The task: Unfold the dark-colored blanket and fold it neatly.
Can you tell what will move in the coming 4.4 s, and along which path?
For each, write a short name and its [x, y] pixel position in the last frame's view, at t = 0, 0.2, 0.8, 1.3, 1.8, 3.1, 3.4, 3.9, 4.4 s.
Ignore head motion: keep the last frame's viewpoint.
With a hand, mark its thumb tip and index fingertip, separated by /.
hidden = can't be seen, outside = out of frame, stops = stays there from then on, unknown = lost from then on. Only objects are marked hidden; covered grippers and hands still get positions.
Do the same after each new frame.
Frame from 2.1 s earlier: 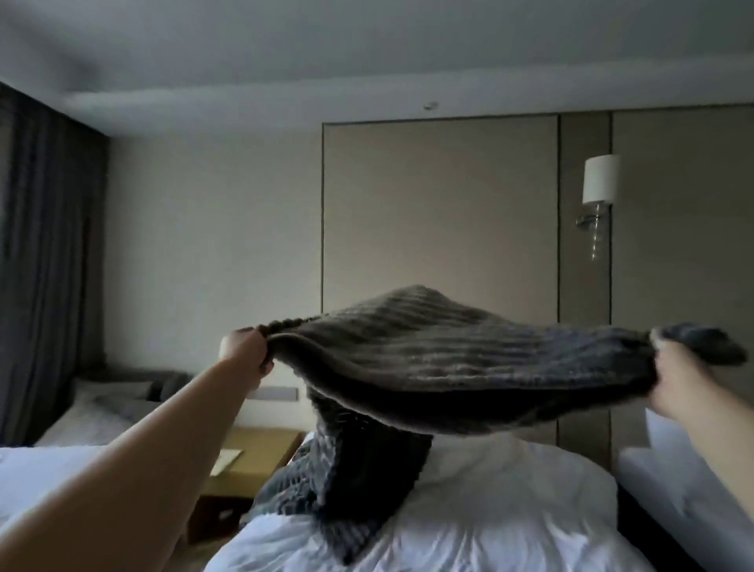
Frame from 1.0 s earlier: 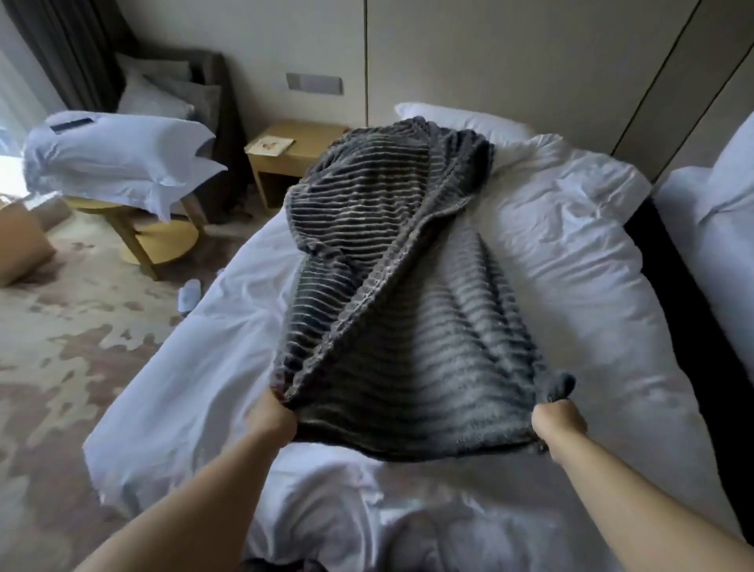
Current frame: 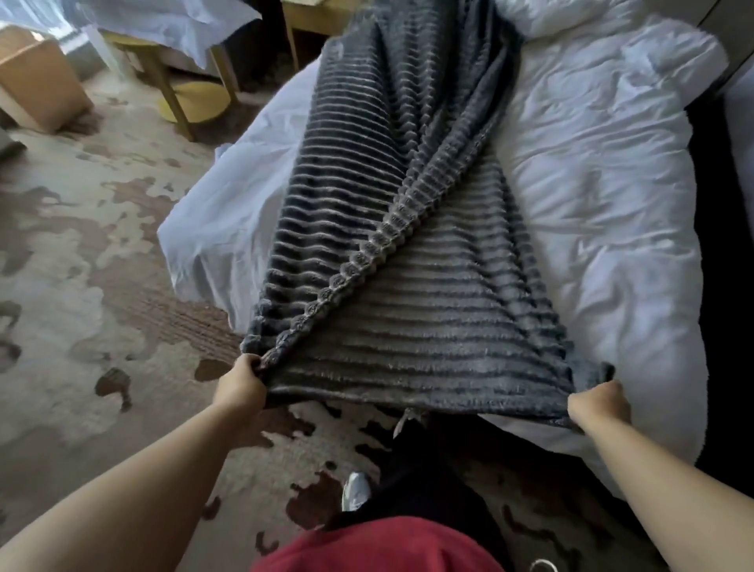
dark gray ribbed blanket: [412, 230] [408, 221] [408, 178] [396, 132] [376, 142] [409, 123] [424, 95] [407, 140] [392, 144]
left hand: [257, 380]/[259, 358] [280, 395]/[268, 394] [390, 234]/[380, 227] [360, 204]/[359, 203] [276, 228]/[272, 232] [313, 115]/[315, 119] [301, 77]/[310, 82] [284, 192]/[283, 199] [306, 201]/[304, 191]
right hand: [576, 400]/[605, 392] [541, 405]/[558, 417] [450, 230]/[447, 230] [400, 143]/[413, 152] [299, 169]/[309, 171] [504, 143]/[498, 143] [536, 99]/[536, 106] [545, 227]/[545, 238] [456, 195]/[459, 199]

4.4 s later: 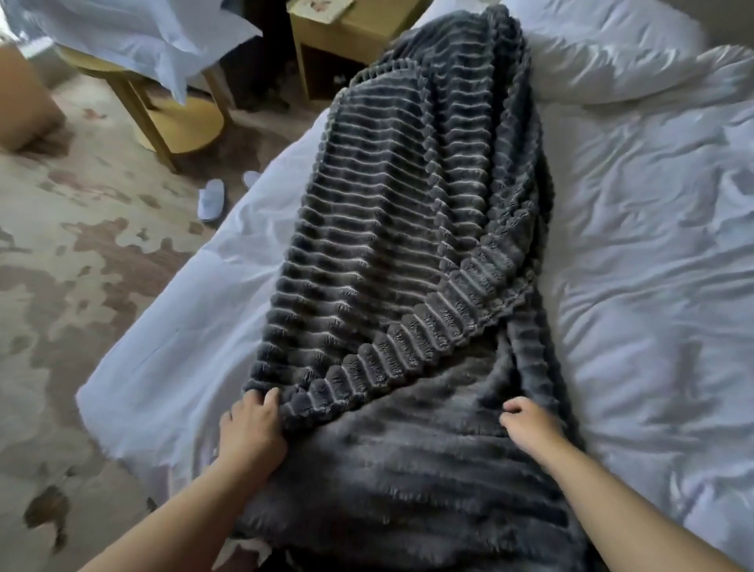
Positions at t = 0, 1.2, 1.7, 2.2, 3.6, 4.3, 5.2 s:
dark gray ribbed blanket: [412, 318] [390, 247] [420, 238] [484, 260] [442, 329] [420, 264] [421, 234]
left hand: [274, 430]/[275, 395] [298, 273]/[292, 282] [317, 221]/[319, 237] [316, 158]/[305, 174] [330, 404]/[319, 391] [450, 330]/[454, 318] [348, 258]/[331, 269]
right hand: [502, 416]/[504, 408] [479, 282]/[482, 279] [546, 272]/[543, 277] outside/[741, 270] [586, 438]/[587, 439] [471, 281]/[513, 278] [500, 280]/[521, 285]

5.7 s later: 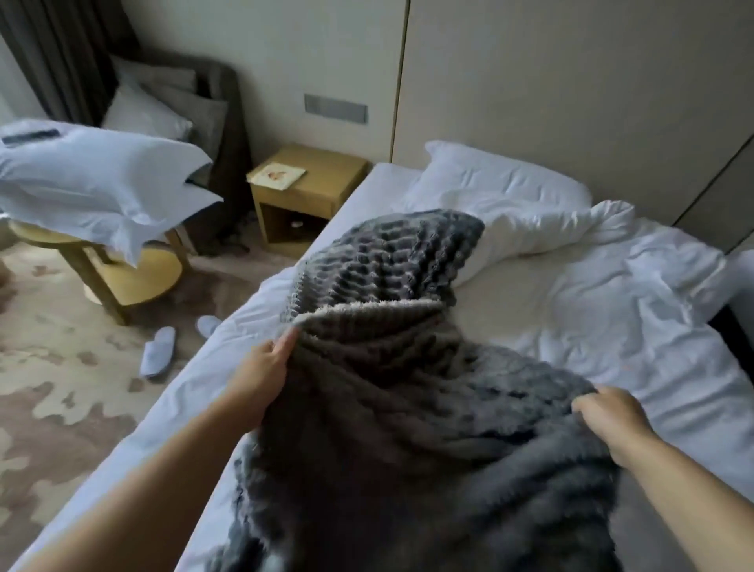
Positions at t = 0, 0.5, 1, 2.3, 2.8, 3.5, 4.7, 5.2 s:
dark gray ribbed blanket: [418, 413] [472, 560] outside outside [448, 569] [453, 522] outside outside
left hand: [293, 323]/[305, 346] [315, 543]/[289, 546] outside outside [379, 495]/[350, 462] [354, 468]/[342, 467] [604, 468]/[583, 503] outside

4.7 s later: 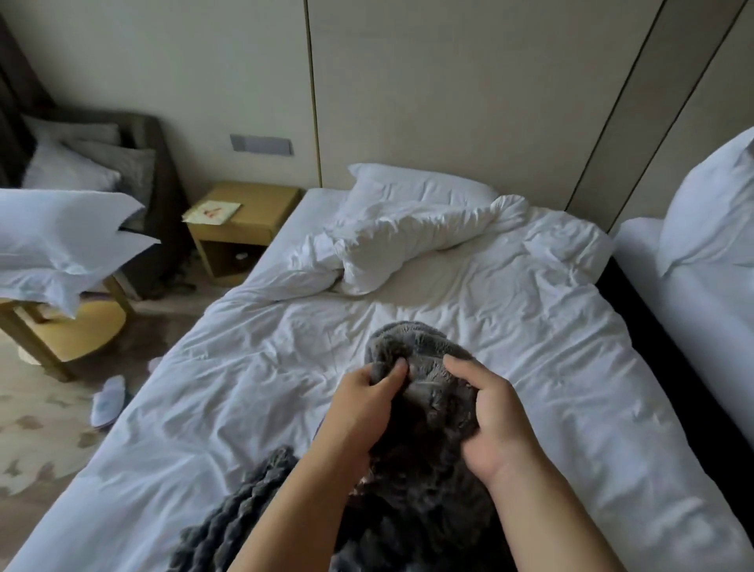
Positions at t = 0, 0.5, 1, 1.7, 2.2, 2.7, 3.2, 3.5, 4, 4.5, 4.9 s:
dark gray ribbed blanket: [412, 460] [445, 468] [463, 494] [464, 497] [464, 507] [388, 432] [452, 155] [395, 216] [457, 214] [453, 312] [397, 323]
left hand: [410, 359]/[411, 390] [430, 297]/[445, 335] [447, 318]/[474, 330] [453, 331]/[488, 332] [493, 303]/[507, 320] [357, 178]/[370, 219] outside outside outside [483, 210]/[465, 98] [371, 115]/[416, 86]
right hand: [432, 366]/[412, 354] [444, 371]/[454, 282] [458, 353]/[454, 330] [485, 333]/[474, 331] [438, 355]/[454, 334] [419, 426]/[419, 417] outside [477, 220]/[467, 206] [619, 53]/[644, 54] [508, 122]/[491, 127] [477, 322]/[466, 290]

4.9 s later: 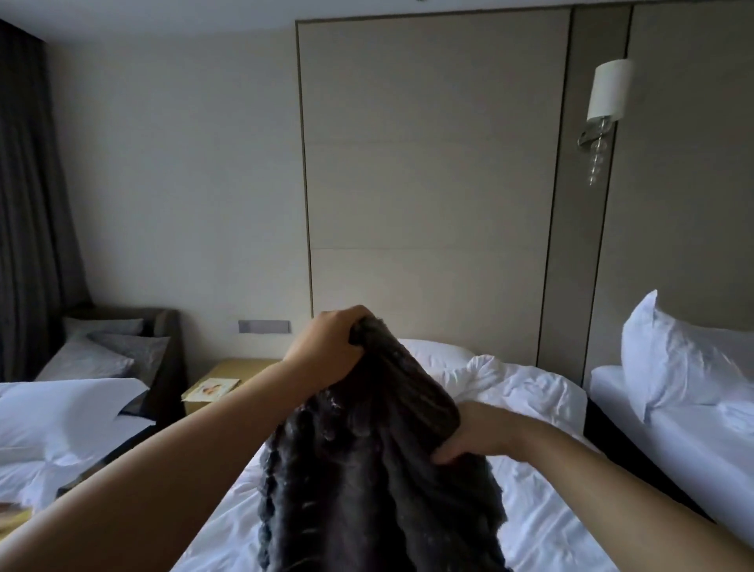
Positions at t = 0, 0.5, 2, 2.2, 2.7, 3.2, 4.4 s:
dark gray ribbed blanket: [377, 472] [431, 442] [428, 439] [426, 477] [438, 535] [429, 546] outside
left hand: [353, 343]/[376, 327] [300, 304]/[290, 296] [362, 341]/[337, 327] [354, 402]/[345, 408] outside outside outside
right hand: [432, 467]/[423, 443] [558, 336]/[547, 327] [462, 351]/[491, 338] [471, 413]/[479, 408] outside outside outside

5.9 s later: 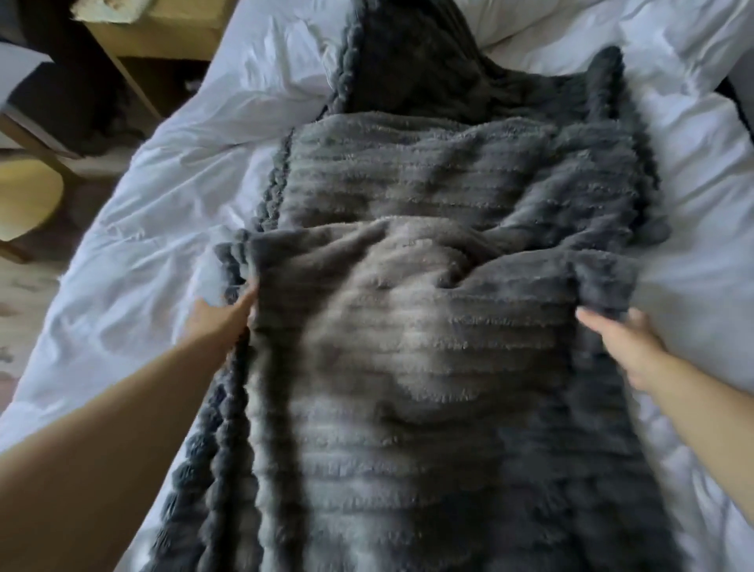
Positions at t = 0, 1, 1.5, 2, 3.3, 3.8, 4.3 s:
dark gray ribbed blanket: [436, 318] [442, 475] [444, 468] [437, 512] hidden hidden hidden
left hand: [257, 284]/[231, 312] [203, 528]/outside outside outside unknown
right hand: [572, 307]/[596, 314] [666, 558]/[667, 546] outside outside unknown

